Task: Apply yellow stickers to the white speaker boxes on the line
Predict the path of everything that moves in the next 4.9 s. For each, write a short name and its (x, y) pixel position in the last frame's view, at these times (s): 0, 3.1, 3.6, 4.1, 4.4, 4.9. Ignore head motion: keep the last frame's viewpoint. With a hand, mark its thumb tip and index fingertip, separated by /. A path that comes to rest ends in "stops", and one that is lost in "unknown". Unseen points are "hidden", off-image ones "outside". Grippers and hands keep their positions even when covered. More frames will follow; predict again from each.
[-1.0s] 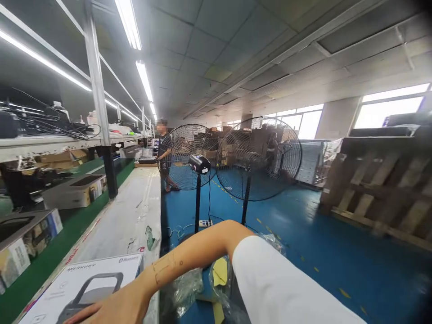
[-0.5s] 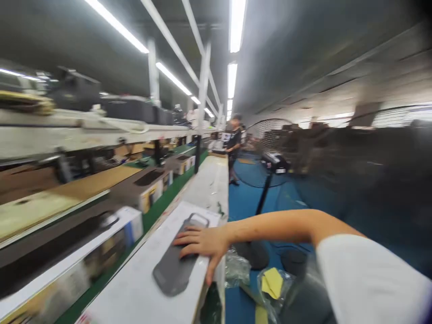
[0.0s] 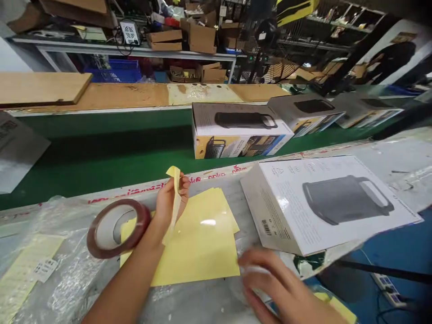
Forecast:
white speaker box: (324, 205) (281, 193) (288, 199) (309, 201) (340, 184) (406, 158)
folded yellow sticker strip: (175, 196) hidden hidden (257, 251) (348, 196) hidden

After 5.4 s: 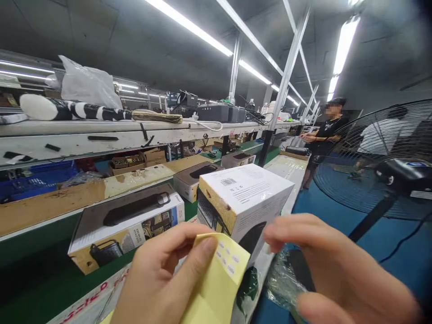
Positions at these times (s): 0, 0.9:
folded yellow sticker strip: (217, 281) (191, 284)
left hand: (217, 236)/(213, 244) (202, 255)/(205, 256)
right hand: outside/(277, 248) (210, 259)/(205, 252)

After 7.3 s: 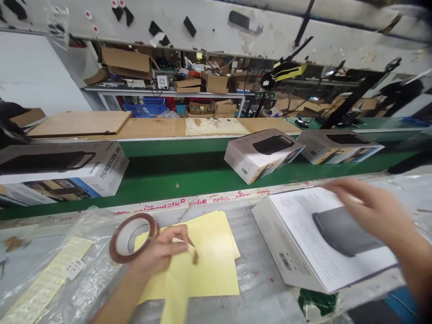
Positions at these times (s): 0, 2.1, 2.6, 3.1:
folded yellow sticker strip: (177, 286) hidden hidden (176, 277)
right hand: (326, 189)/(315, 191) (292, 237)/(300, 247) (290, 226)/(293, 207) (293, 219)/(294, 209)

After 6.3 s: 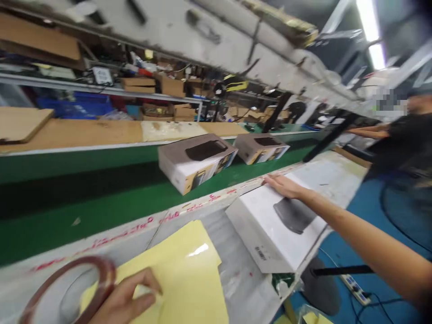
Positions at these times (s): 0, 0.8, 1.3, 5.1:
folded yellow sticker strip: (150, 311) outside outside outside
left hand: (157, 291)/(155, 296) (147, 302)/(148, 299) (151, 299)/(149, 298) outside
right hand: (261, 176)/(263, 186) outside outside (183, 305)/(166, 310)

